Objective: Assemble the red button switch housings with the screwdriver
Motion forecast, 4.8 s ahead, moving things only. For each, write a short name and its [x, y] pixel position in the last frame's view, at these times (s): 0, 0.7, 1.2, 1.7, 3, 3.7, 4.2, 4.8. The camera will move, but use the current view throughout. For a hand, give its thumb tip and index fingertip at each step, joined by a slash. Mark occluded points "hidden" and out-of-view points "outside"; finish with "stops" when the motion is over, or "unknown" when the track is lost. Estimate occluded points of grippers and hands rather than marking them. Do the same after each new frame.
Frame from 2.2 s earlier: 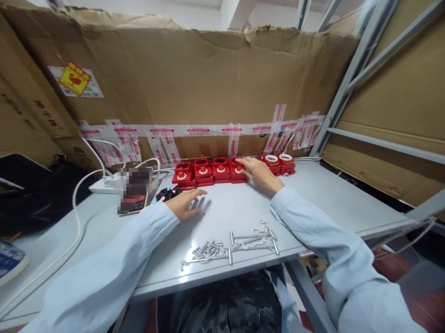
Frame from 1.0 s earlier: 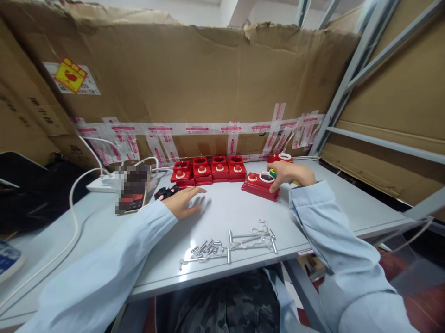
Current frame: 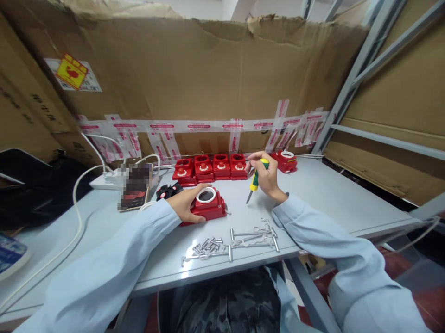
green and yellow screwdriver: [255, 180] [245, 197] stops
right hand: [253, 161]/[250, 160] [254, 206]/[250, 201] [253, 204]/[248, 201] [251, 206]/[246, 202] [246, 204]/[245, 203] [247, 205]/[247, 204] [248, 205]/[246, 201] [248, 203]/[247, 198]

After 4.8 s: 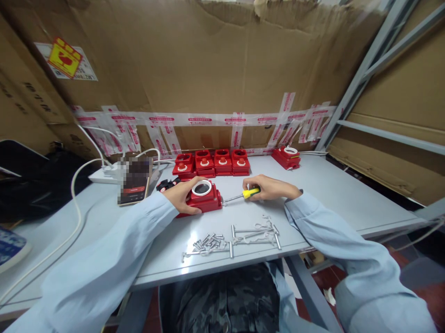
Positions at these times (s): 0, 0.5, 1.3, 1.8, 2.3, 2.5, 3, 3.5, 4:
red switch housing with white ring: [203, 197] [202, 196] [209, 185] [207, 193] [194, 179] [189, 173] [191, 169] [194, 174] [184, 164]
green and yellow screwdriver: [245, 194] [244, 192] [238, 181] [236, 198] [232, 193] [219, 201] [209, 197] [212, 170] [251, 136]
metal pin with white cord: hidden hidden hidden hidden [203, 216] [206, 219] [208, 217] [205, 211] [231, 158]
left hand: [201, 210]/[207, 181] [200, 209]/[206, 181] [208, 200]/[212, 170] [209, 207]/[210, 176] [200, 186]/[194, 163] [198, 175]/[190, 160] [192, 166]/[199, 165] [200, 172]/[201, 164] [189, 161]/[187, 155]
right hand: [250, 200]/[249, 194] [244, 199]/[245, 196] [233, 194]/[236, 193] [237, 200]/[232, 195] [230, 199]/[229, 192] [214, 211]/[213, 201] [201, 207]/[203, 200] [207, 182]/[215, 185] [239, 146]/[242, 151]

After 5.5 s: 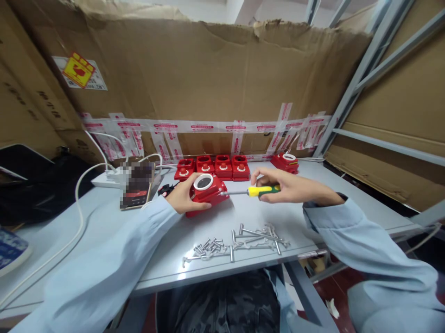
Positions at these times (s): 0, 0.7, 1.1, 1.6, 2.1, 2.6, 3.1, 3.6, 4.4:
red switch housing with white ring: [206, 192] [210, 204] [210, 204] [211, 206] stops
green and yellow screwdriver: [252, 191] [239, 169] [240, 170] [236, 178] [235, 181] [233, 180] [234, 182] [229, 184] [225, 189]
left hand: [211, 205]/[208, 178] [213, 216]/[216, 187] [212, 216]/[215, 188] [214, 219]/[218, 190] [213, 219]/[217, 191] [214, 219]/[218, 190] [215, 220]/[219, 191] [214, 220]/[218, 191] [210, 221]/[215, 193]
right hand: [263, 201]/[255, 188] [252, 176]/[240, 165] [248, 166]/[249, 162] [230, 170]/[240, 171] [228, 175]/[237, 177] [225, 169]/[240, 176] [226, 170]/[240, 176] [214, 165]/[229, 164] [222, 191]/[220, 184]

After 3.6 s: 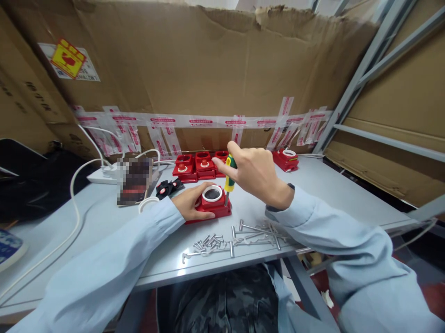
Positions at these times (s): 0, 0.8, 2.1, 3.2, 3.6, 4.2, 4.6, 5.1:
left hand: [214, 216]/[218, 187] [210, 217]/[215, 189] [211, 217]/[216, 189] [232, 188]/[228, 184] [241, 186]/[232, 176] [238, 190]/[226, 180] [241, 191]/[231, 182] [238, 191]/[229, 175]
right hand: [215, 159]/[230, 159] [223, 186]/[221, 180] [218, 165]/[224, 164] [223, 174]/[203, 158] [218, 170]/[203, 155] [218, 163]/[211, 157] [221, 167]/[211, 160] [222, 166]/[216, 163]

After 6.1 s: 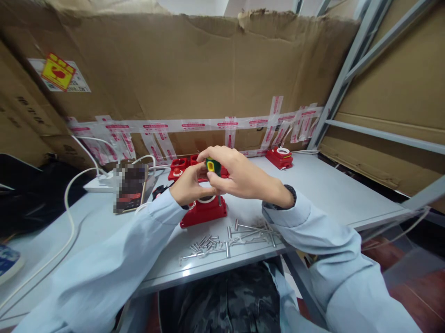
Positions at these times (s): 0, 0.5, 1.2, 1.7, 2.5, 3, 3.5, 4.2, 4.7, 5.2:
green and yellow screwdriver: [216, 178] [218, 178] [219, 177] [225, 165] [228, 166] [227, 166] [228, 166] [230, 164] [230, 164] [227, 169]
left hand: [225, 191]/[218, 178] [223, 191]/[219, 181] [218, 207]/[220, 203] [216, 203]/[217, 203] [216, 202]/[221, 201] [223, 195]/[219, 196] [218, 198]/[219, 197] [216, 200]/[219, 198] [223, 196]/[217, 196] [214, 208]/[219, 186]
right hand: [211, 173]/[200, 165] [212, 172]/[203, 165] [214, 168]/[203, 156] [224, 154]/[214, 140] [224, 155]/[215, 141] [223, 156]/[214, 143] [224, 156]/[216, 142] [225, 156]/[216, 141] [225, 155]/[217, 141] [222, 160]/[213, 150]

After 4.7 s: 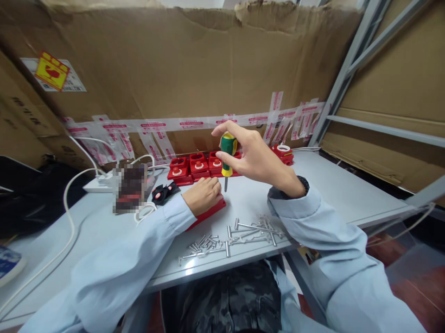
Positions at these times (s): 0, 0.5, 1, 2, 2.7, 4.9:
green and yellow screwdriver: [227, 162] [225, 167] [221, 167] [226, 191] [226, 200] [218, 170]
left hand: [222, 195]/[217, 195] [214, 207]/[218, 185] [212, 210]/[217, 191] [213, 211]/[215, 192] [212, 211]/[216, 191] [214, 218]/[224, 182]
right hand: [223, 153]/[213, 139] [219, 158]/[210, 148] [218, 156]/[209, 150] [221, 198]/[219, 198] [219, 209]/[216, 212] [208, 151]/[214, 156]

